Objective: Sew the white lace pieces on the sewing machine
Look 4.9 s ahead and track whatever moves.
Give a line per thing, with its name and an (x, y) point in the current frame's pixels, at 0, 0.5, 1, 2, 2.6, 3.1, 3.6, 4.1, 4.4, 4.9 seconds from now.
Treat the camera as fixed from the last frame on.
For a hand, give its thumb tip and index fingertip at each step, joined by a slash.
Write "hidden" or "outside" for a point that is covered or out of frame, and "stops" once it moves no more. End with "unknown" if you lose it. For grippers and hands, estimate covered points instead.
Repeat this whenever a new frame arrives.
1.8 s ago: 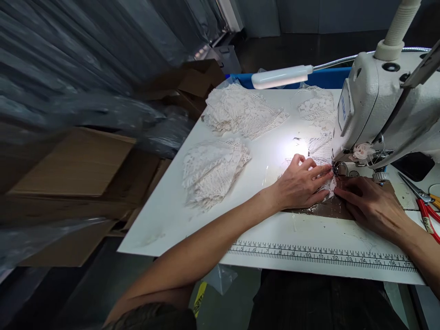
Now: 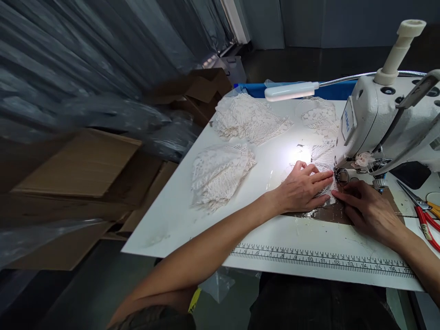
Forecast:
white lace piece: (323, 181) (324, 177) (323, 175) (322, 175) (324, 170) (324, 169) (323, 164) (326, 169) (326, 169) (323, 166)
small blue-handled scissors: (379, 188) (379, 188) (379, 188) (379, 188) (379, 188) (379, 188) (379, 188) (379, 188) (380, 189) (363, 191)
left hand: (331, 196)/(333, 180) (329, 195)/(334, 184) (330, 196)/(333, 182) (331, 196)/(330, 189) (333, 188)/(332, 179) (329, 195)/(332, 191) (332, 178)/(331, 181) (334, 188)/(331, 186) (331, 186)/(331, 191) (335, 184)/(334, 171)
right hand: (346, 202)/(331, 193) (348, 202)/(332, 194) (347, 202)/(332, 194) (346, 200)/(333, 192) (343, 195)/(333, 183) (359, 189)/(352, 183) (343, 197)/(332, 188) (384, 186)/(363, 177) (386, 192)/(365, 186) (366, 201)/(358, 193)

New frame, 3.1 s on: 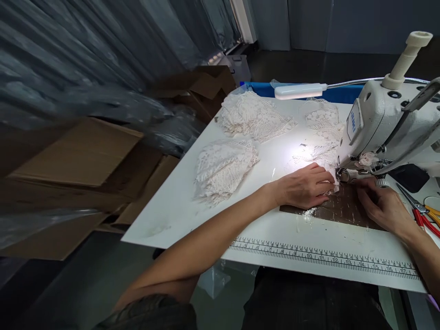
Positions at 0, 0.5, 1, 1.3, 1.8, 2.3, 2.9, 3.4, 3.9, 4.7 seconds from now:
small blue-handled scissors: (378, 186) (378, 186) (379, 189) (380, 190) (364, 191) (344, 181) (338, 176) (339, 185) (382, 184) (385, 187)
left hand: (330, 194)/(332, 191) (334, 177)/(333, 181) (335, 187)/(332, 185) (333, 185)/(332, 191) (336, 184)/(336, 171) (334, 180)/(333, 166) (330, 177)/(330, 164) (336, 190)/(334, 176) (334, 185)/(329, 189) (334, 187)/(331, 189)
right hand: (360, 189)/(352, 184) (344, 197)/(333, 188) (383, 187)/(364, 179) (386, 194)/(365, 188) (367, 201)/(358, 193) (341, 182)/(347, 187) (337, 175)/(342, 182) (345, 184)/(346, 188) (354, 182)/(350, 181) (347, 193)/(336, 185)

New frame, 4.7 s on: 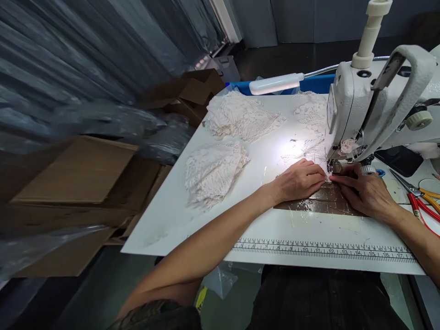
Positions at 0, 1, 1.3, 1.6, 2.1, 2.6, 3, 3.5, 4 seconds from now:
white lace piece: (317, 160) (317, 160) (316, 159) (315, 157) (314, 158) (314, 160) (312, 161) (306, 167) (303, 169)
left hand: (325, 179)/(323, 181) (324, 181)/(322, 183) (321, 184)/(321, 185) (320, 183)/(321, 182) (321, 185)/(322, 177) (321, 184)/(324, 170) (324, 179)/(320, 160) (300, 150)/(295, 159) (314, 150)/(309, 156)
right hand: (340, 184)/(328, 177) (343, 188)/(328, 182) (340, 188)/(327, 180) (337, 186)/(327, 176) (338, 180)/(332, 174) (347, 175)/(346, 167) (363, 169)/(360, 166) (356, 171)/(355, 171) (352, 179)/(345, 174)

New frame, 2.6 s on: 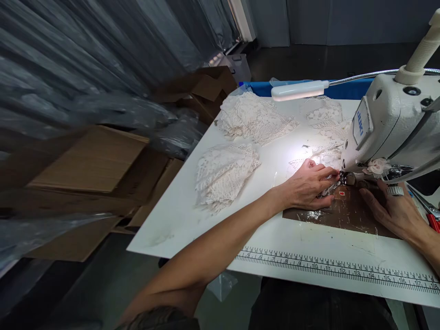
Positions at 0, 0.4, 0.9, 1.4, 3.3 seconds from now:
white lace piece: (329, 170) (327, 170) (320, 176) (317, 178) (322, 175)
left hand: (335, 196)/(338, 180) (340, 191)/(335, 170) (315, 158)/(308, 167) (331, 159)/(324, 164) (328, 170)/(325, 170)
right hand: (365, 189)/(362, 179) (382, 184)/(377, 179) (374, 186)/(371, 185) (372, 195)/(362, 188) (330, 117)/(330, 123)

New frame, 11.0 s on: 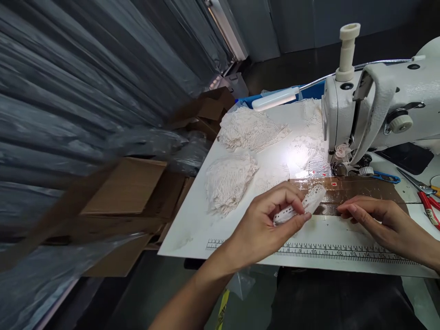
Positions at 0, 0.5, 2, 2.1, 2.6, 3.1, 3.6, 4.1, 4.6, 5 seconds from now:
white lace piece: (306, 204) (325, 218) (326, 185) (327, 186) (323, 186) (323, 187) (323, 186) (324, 186) (323, 182) (324, 181)
left hand: (310, 215)/(301, 220) (330, 219)/(325, 220) (321, 183)/(321, 176) (318, 180)/(320, 179) (327, 191)/(326, 193) (326, 189)/(327, 192) (326, 192)/(330, 192) (326, 193)/(330, 192) (326, 192)/(328, 182) (326, 194)/(327, 180)
right hand: (346, 208)/(337, 218) (327, 221)/(319, 210) (334, 192)/(338, 188) (335, 192)/(338, 187) (339, 184)/(334, 184) (338, 187)/(329, 177) (345, 187)/(333, 178) (345, 196)/(331, 193) (341, 198)/(329, 192) (341, 197)/(329, 193)

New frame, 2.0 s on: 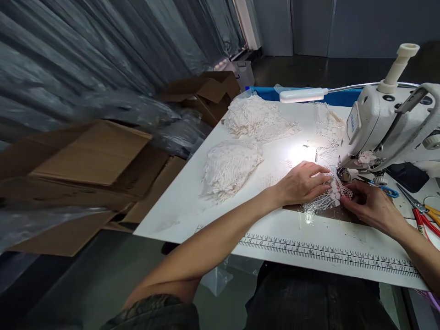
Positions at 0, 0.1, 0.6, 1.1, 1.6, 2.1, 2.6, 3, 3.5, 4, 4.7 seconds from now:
left hand: (329, 186)/(328, 179) (328, 182)/(327, 181) (333, 194)/(330, 197) (333, 193)/(332, 195) (332, 196)/(336, 196) (332, 196)/(335, 196) (332, 195)/(334, 186) (332, 197)/(333, 185) (333, 193)/(333, 184) (332, 188)/(335, 181) (332, 187)/(336, 181)
right hand: (340, 196)/(342, 194) (341, 196)/(343, 192) (345, 190)/(339, 189) (343, 192)/(333, 182) (348, 194)/(338, 184) (348, 202)/(335, 198) (345, 203)/(333, 196) (345, 202)/(334, 197) (344, 203)/(333, 196) stops

